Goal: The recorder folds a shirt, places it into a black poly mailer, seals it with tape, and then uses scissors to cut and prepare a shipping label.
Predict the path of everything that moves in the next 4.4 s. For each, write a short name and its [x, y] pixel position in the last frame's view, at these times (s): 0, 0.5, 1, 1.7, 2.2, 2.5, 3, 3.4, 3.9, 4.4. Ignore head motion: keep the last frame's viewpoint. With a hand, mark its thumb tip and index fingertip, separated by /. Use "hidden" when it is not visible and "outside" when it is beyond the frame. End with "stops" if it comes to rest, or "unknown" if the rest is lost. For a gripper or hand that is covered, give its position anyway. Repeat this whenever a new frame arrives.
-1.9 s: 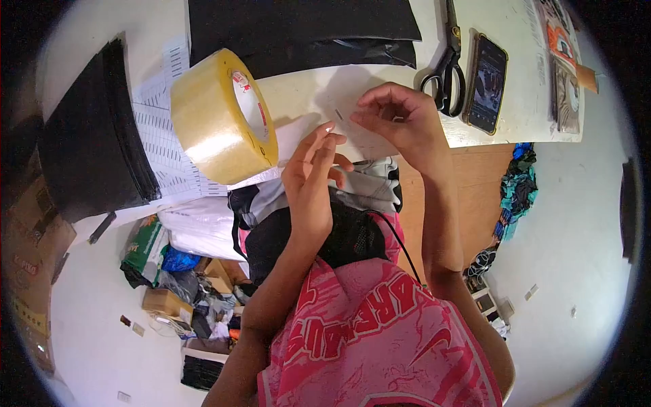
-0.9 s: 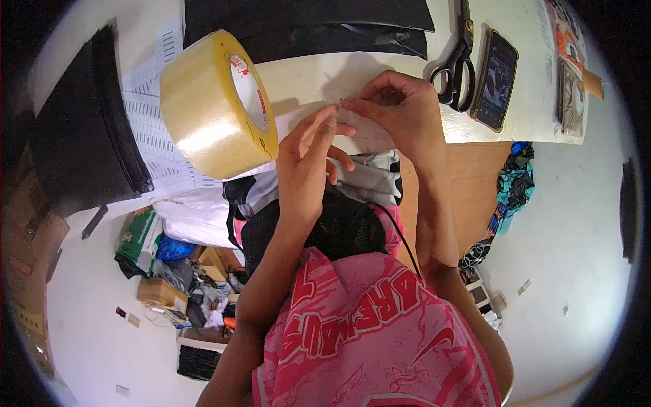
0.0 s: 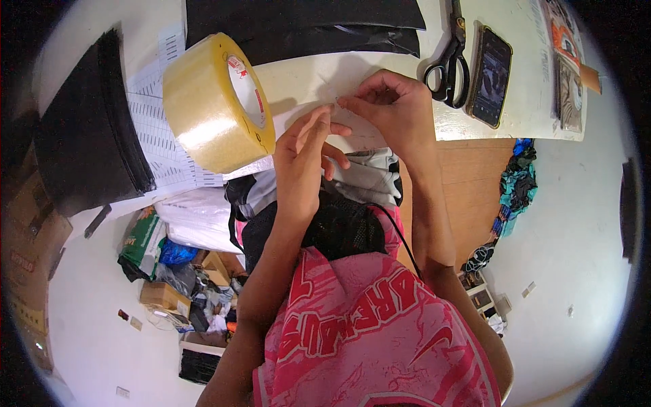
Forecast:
piece of clear tape with white label: [337, 103] [333, 104] [366, 127] [313, 8] [302, 18] stops
left hand: [322, 114]/[329, 108] [319, 113]/[327, 107] [353, 147]/[346, 124] outside [293, 9]/outside [289, 10]/outside [298, 14]/outside [292, 9]/outside [292, 22]/[304, 11] [296, 17]/[305, 6]
right hand: [346, 101]/[359, 99] [344, 100]/[357, 100] [373, 125]/[384, 117] [321, 34]/[319, 33] [310, 42]/[310, 48] [313, 45]/[309, 51] [316, 51]/[309, 50] stops

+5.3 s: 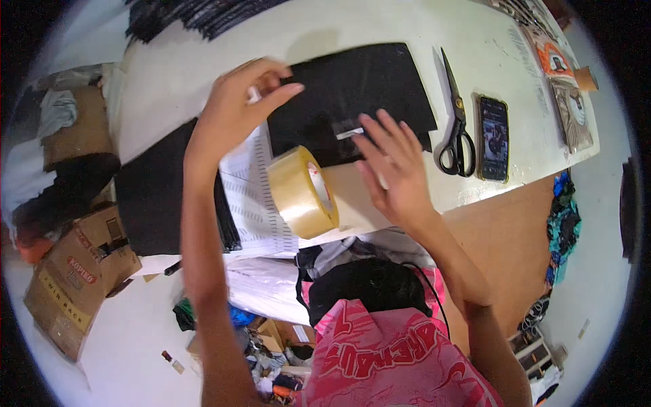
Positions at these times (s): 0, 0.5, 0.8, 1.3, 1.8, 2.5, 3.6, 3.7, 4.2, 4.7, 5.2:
roll of clear packing tape: [303, 192] [333, 206] [346, 207] [342, 207] [349, 204] [350, 201] [339, 208] [340, 214] stops
piece of clear tape with white label: [349, 133] [349, 133] [349, 133] [349, 133] [340, 99] hidden hidden hidden hidden hidden hidden
black poly mailer: [351, 102] [351, 102] [351, 102] [351, 102] [342, 77] hidden hidden hidden hidden hidden hidden
left hand: [294, 100]/[287, 83] [361, 240]/[344, 223] [367, 246]/[352, 228] [360, 244]/[348, 227] [363, 242]/[351, 224] [364, 235]/[352, 218] [357, 243]/[347, 220] [358, 244]/[349, 221] [359, 246]/[348, 223] [357, 244]/[347, 224] [349, 233]/[336, 215]
right hand: [369, 160]/[367, 136] [343, 162]/[334, 131] [339, 156]/[320, 130] [407, 162]/[396, 158] [351, 102]/[353, 111] unknown

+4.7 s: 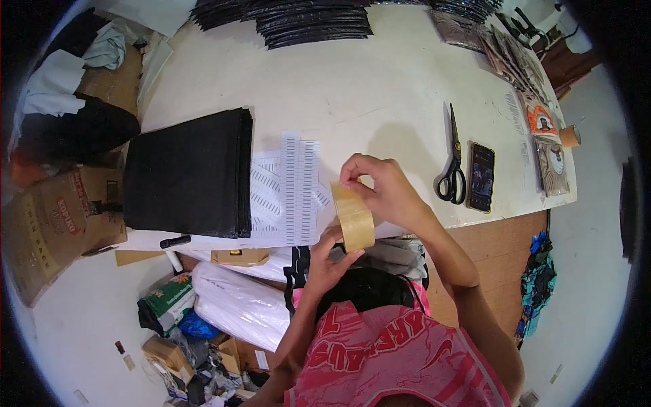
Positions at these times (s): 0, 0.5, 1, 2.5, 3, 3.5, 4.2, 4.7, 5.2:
roll of clear packing tape: [353, 216] [354, 211] [357, 208] [440, 137] [438, 134] [434, 131] [416, 133] [418, 129] [419, 127]
left hand: [358, 250]/[352, 231] [353, 238]/[343, 222] [364, 242]/[352, 218] [409, 164]/[406, 155] [425, 171]/[437, 187] [431, 185]/[432, 185] [406, 182]/[404, 172] [404, 177]/[398, 165] [399, 184]/[391, 166]
right hand: [350, 184]/[350, 180] [368, 176]/[371, 165] [372, 168]/[373, 163] [488, 142]/[495, 144] [436, 234]/[444, 237] [420, 247]/[429, 247] [429, 166]/[430, 145] [429, 144]/[429, 137] [435, 136]/[430, 129]

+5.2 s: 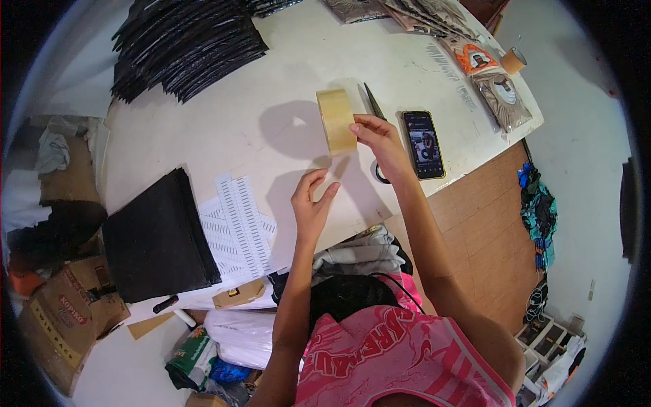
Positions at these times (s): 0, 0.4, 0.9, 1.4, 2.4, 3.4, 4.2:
black-handled scissors: [379, 115] [379, 115] [379, 115] [379, 115] [379, 115] [388, 153] [384, 162]
left hand: [338, 184]/[325, 171] [345, 168]/[329, 141] [341, 159]/[334, 139] [340, 161]/[332, 137] [347, 170]/[327, 133] [280, 221]/[266, 209] [322, 211]/[314, 198]
right hand: [353, 125]/[349, 118] [355, 129]/[352, 108] [359, 123]/[352, 105] [382, 124]/[352, 108] [370, 113]/[357, 101] [382, 179]/[395, 156] [334, 111]/[369, 67]

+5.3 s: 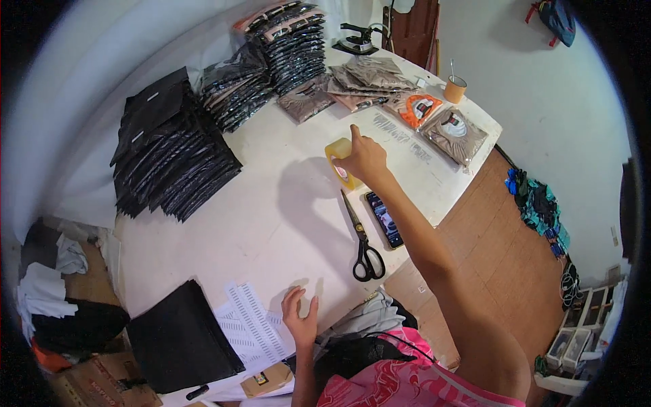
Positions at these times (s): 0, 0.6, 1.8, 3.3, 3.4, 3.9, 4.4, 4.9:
beige shirt in clear plastic bag: [374, 71] [374, 71] [339, 50] [291, 255] [291, 256] [292, 255] [295, 249] [294, 244]
left hand: [315, 299]/[304, 292] [303, 218]/[297, 214] [295, 205]/[293, 207] [281, 255]/[263, 241] [281, 254]/[264, 241] [279, 252]/[262, 237] [248, 259]/[240, 248] [288, 274]/[271, 258]
right hand: [335, 164]/[354, 132] [391, 205]/[383, 155] [366, 51]/[364, 41] [283, 250]/[274, 229] [282, 249]/[276, 227] unknown

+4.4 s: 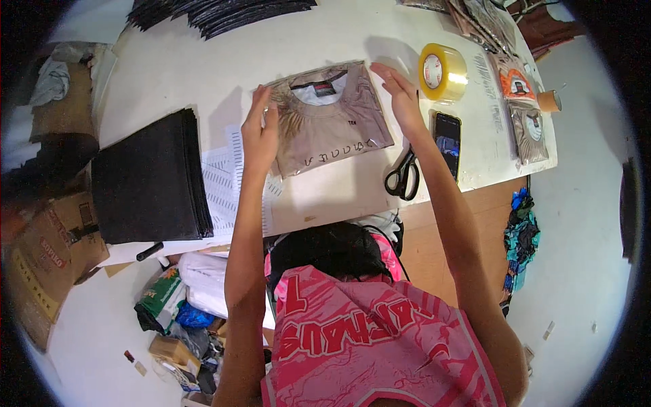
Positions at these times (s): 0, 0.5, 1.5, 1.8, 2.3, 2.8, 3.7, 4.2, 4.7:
left hand: [275, 105]/[269, 88] [313, 141]/[302, 115] [322, 143]/[313, 114] unknown
right hand: [379, 75]/[370, 68] [374, 115]/[380, 105] [359, 125]/[368, 104] [326, 138]/[330, 111] [323, 133]/[329, 107] [315, 100]/[320, 78] [316, 102]/[326, 80] [318, 99]/[322, 75] [321, 102]/[324, 79]

